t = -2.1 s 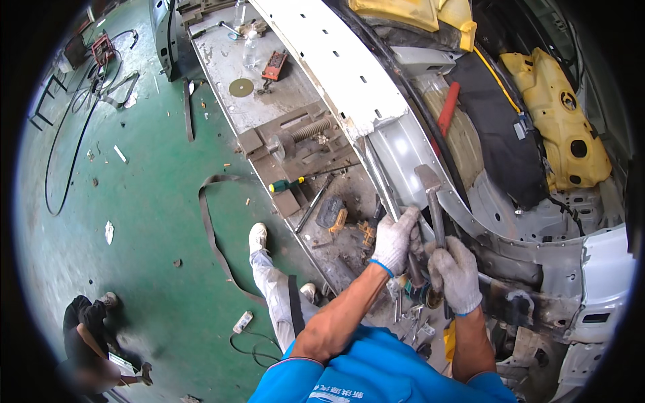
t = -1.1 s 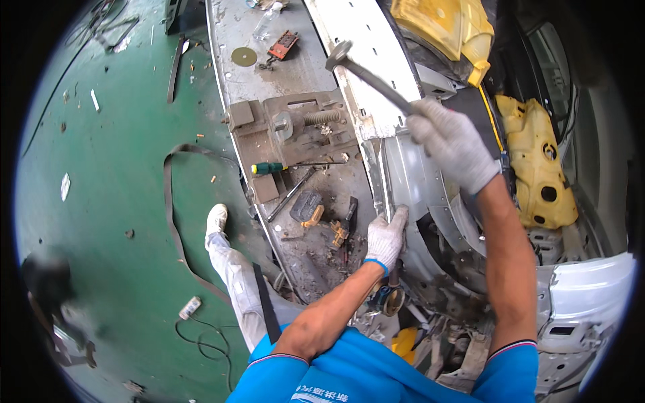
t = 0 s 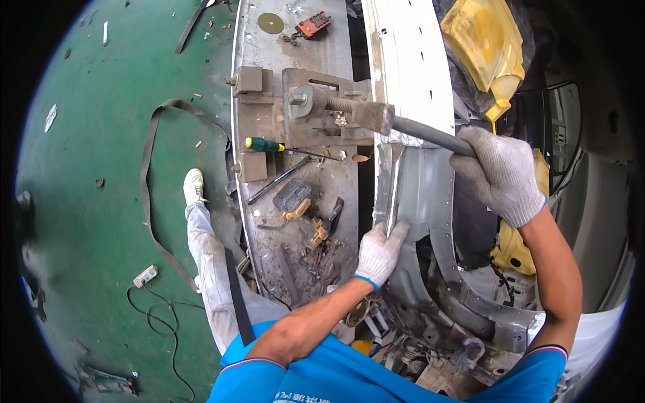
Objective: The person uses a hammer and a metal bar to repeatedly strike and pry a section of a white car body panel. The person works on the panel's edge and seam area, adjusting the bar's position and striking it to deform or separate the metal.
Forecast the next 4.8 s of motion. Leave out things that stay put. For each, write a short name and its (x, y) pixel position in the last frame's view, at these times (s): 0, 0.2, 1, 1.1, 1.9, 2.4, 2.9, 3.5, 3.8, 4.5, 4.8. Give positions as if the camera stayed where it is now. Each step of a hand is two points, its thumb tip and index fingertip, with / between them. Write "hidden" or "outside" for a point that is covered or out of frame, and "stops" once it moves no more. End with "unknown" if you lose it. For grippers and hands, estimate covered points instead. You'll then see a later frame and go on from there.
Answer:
metal body hammer: (438, 138) (443, 154) (439, 136) (435, 128) (442, 146) (437, 150) (439, 130) (448, 140) (450, 140) (447, 127) (447, 135)
right hand: (451, 164)/(469, 154) (455, 168)/(472, 158) (449, 157)/(469, 151) (448, 152)/(468, 147) (452, 162)/(470, 154) (443, 161)/(463, 155) (454, 151)/(472, 147) (461, 153)/(476, 147) (461, 151)/(478, 142) stops

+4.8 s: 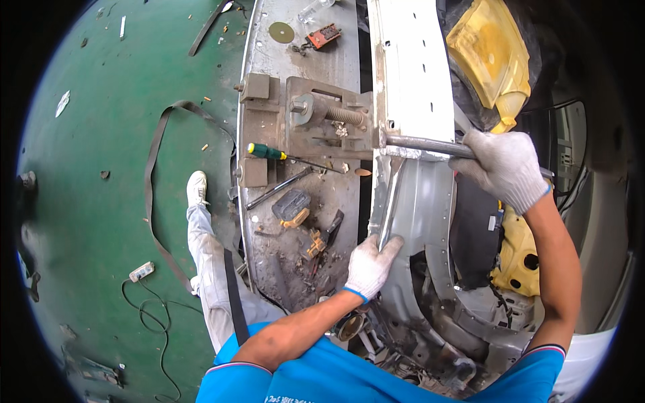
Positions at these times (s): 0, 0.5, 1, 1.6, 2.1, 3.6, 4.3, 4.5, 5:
metal body hammer: (445, 148) (449, 156) (450, 124) (449, 131) (456, 140) (454, 163) (447, 154) (452, 150) (446, 148)
left hand: (398, 239)/(385, 252) (396, 240)/(385, 251) (397, 238)/(384, 251) (403, 235)/(391, 251) (415, 231)/(405, 251) stops
right hand: (459, 162)/(473, 151) (456, 167)/(475, 157) (455, 157)/(468, 155) (454, 166)/(465, 164) (463, 173)/(474, 173) (461, 171)/(474, 163) (460, 168)/(472, 154) (463, 161)/(476, 148) (453, 159)/(473, 147)

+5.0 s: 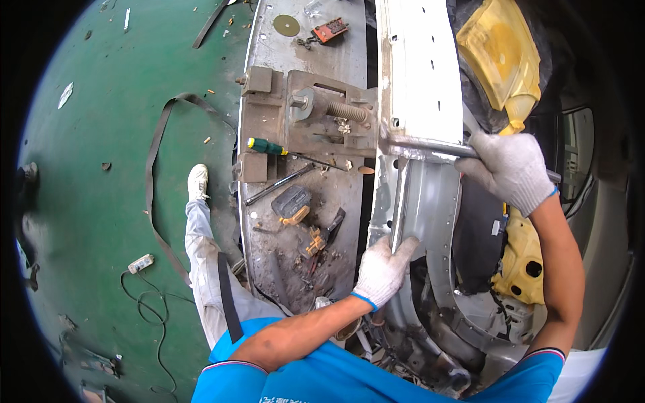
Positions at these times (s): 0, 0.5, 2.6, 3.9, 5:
metal body hammer: (453, 150) (455, 134) (454, 121) (486, 69) (290, 342)
flat-tipped steel bar: (398, 222) (398, 222) (390, 220) (386, 236) (289, 185)
left hand: (413, 239)/(402, 256) (412, 240)/(400, 257) (403, 241)/(388, 250) (391, 268)/(376, 276) (270, 198)/(271, 186)
right hand: (460, 163)/(482, 151) (469, 165)/(480, 157) (475, 178)/(473, 165) (484, 129)/(488, 105) (278, 351)/(280, 351)

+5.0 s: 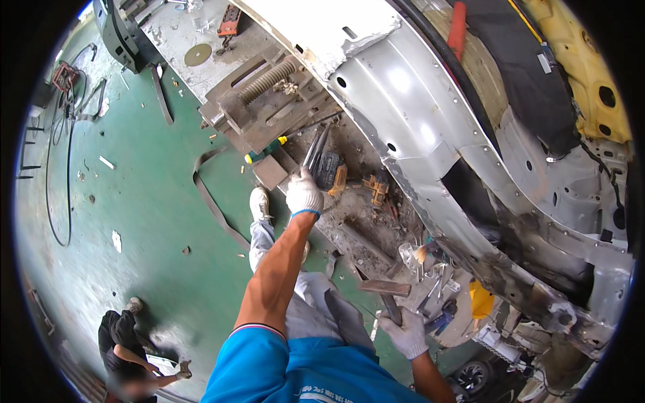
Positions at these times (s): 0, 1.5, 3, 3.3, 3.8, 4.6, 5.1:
metal body hammer: (390, 305) (399, 230) outside (333, 49) (308, 58) outside (332, 49)
flat-tipped steel bar: (310, 161) (283, 176) stops
long screwdriver with green and yellow handle: (287, 137) (215, 187) (163, 204) (194, 200) (249, 198) (236, 218) (239, 218)
left hand: (308, 182)/(303, 171) (215, 220)/(225, 203) (205, 196)/(228, 227) (228, 192)/(261, 228) (277, 198)/(297, 245) (260, 218)/(292, 256) (261, 223)/(286, 266)
right hand: (379, 321)/(385, 318) (368, 237)/(370, 236) (344, 21)/(366, 1) (370, 62)/(332, 29) (336, 68)/(292, 52) outside (377, 62)/(331, 30)

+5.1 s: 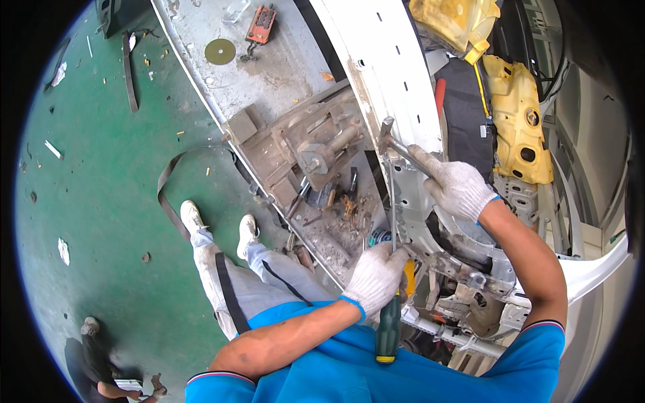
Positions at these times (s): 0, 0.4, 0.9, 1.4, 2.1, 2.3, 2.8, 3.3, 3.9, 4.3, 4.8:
metal body hammer: (413, 161) (405, 119) (431, 115) (418, 127) (408, 230) (361, 219) (356, 231) (356, 283) (345, 283) stops
long screwdriver with green and yellow handle: (393, 250) (395, 247) (392, 249) (400, 251) (327, 267) (279, 257) (244, 253) (369, 240) (364, 233) stops
left hand: (403, 251)/(402, 265) (406, 250)/(404, 264) (401, 255)/(404, 268) (409, 251)/(414, 264) (341, 261)/(342, 273) (289, 257)/(290, 264) (255, 247)/(253, 248) (372, 253)/(369, 247) (376, 218)/(368, 216) (377, 212)/(368, 210) (379, 212)/(370, 211)
right hand: (435, 185)/(415, 148) (429, 159)/(407, 117) (441, 145)/(435, 92) (435, 157)/(423, 107) (405, 248)/(405, 235) (362, 235)/(368, 231) (353, 245)/(354, 240) (352, 300)/(351, 276) (343, 294)/(337, 279) (347, 290)/(340, 275) (346, 288)/(337, 270)

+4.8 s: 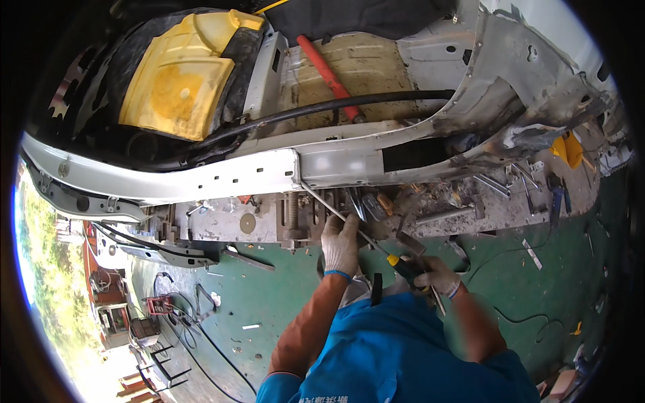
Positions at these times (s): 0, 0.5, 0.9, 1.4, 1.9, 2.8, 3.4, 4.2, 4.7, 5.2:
metal body hammer: (425, 270) (429, 264) (435, 263) (437, 262) (373, 182) (346, 176) (347, 177) (341, 184) (335, 191) (356, 174)
long screwdriver with green and yellow handle: (366, 238) (367, 237) (369, 238) (375, 240) (389, 240) (390, 242) (387, 243) (381, 239) (374, 244) (372, 244)
left hand: (353, 216)/(356, 217) (351, 212)/(355, 215) (351, 212)/(355, 217) (387, 230)/(403, 240) (404, 230)/(412, 229) (406, 234)/(414, 232) (403, 236)/(411, 233) (402, 232)/(405, 235) (393, 236)/(398, 242) (393, 241)/(402, 237)
right hand: (417, 280)/(405, 267) (420, 281)/(410, 274) (427, 284)/(415, 277) (430, 276)/(420, 273) (378, 205)/(385, 194) (348, 189)/(360, 176) (349, 192)/(363, 181) (349, 196)/(361, 188) (343, 202)/(359, 195) (353, 190)/(370, 186)

